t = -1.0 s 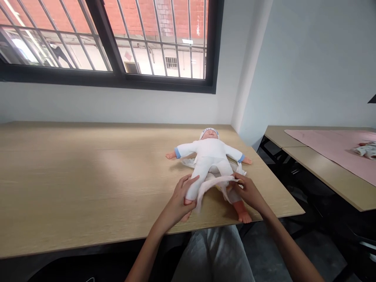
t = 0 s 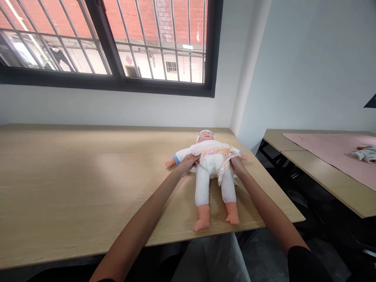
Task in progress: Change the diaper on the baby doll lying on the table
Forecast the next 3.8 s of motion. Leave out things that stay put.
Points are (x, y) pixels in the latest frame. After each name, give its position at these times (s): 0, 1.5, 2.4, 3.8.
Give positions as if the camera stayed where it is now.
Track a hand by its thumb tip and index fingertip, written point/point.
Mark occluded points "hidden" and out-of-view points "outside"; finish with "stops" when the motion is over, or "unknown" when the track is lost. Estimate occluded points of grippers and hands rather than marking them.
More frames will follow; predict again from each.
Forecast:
left hand: (203, 154)/(199, 161) (202, 157)/(198, 164) (231, 169)/(232, 161) (233, 169)/(235, 165)
right hand: (225, 152)/(223, 151) (226, 155)/(228, 160) (233, 172)/(237, 170) (238, 164)/(237, 156)

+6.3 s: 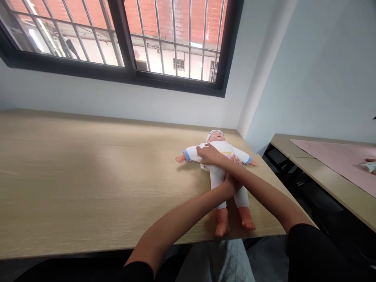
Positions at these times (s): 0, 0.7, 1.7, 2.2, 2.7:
left hand: (243, 171)/(243, 164) (243, 175)/(243, 168) (244, 170)/(244, 159) (242, 173)/(237, 158) (244, 173)/(241, 162)
right hand: (203, 159)/(198, 154) (203, 169)/(203, 166) (224, 151)/(225, 156) (223, 152)/(224, 157) (227, 156)/(230, 157)

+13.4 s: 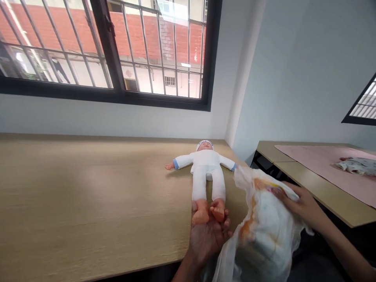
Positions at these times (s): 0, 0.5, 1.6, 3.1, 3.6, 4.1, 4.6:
baby doll in white outfit: (207, 166) (207, 166) (207, 151) (207, 163) stops
white diaper with orange print: (264, 227) (260, 171) (206, 201) (211, 183) (210, 185) (210, 186) (210, 190)
right hand: (276, 191)/(273, 192) (276, 185)/(268, 177) (214, 235)/(197, 216) (214, 207)/(204, 196) unknown

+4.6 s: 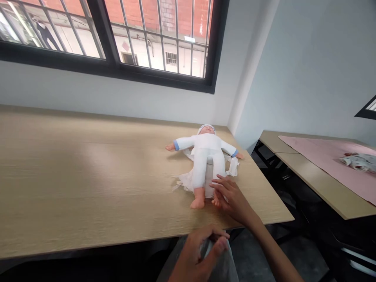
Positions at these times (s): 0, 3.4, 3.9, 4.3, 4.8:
white diaper with orange print: (209, 174) (200, 157) (204, 153) (205, 151) (208, 152)
left hand: (222, 231)/(227, 232) (201, 148)/(200, 144) (197, 147)/(196, 151) unknown

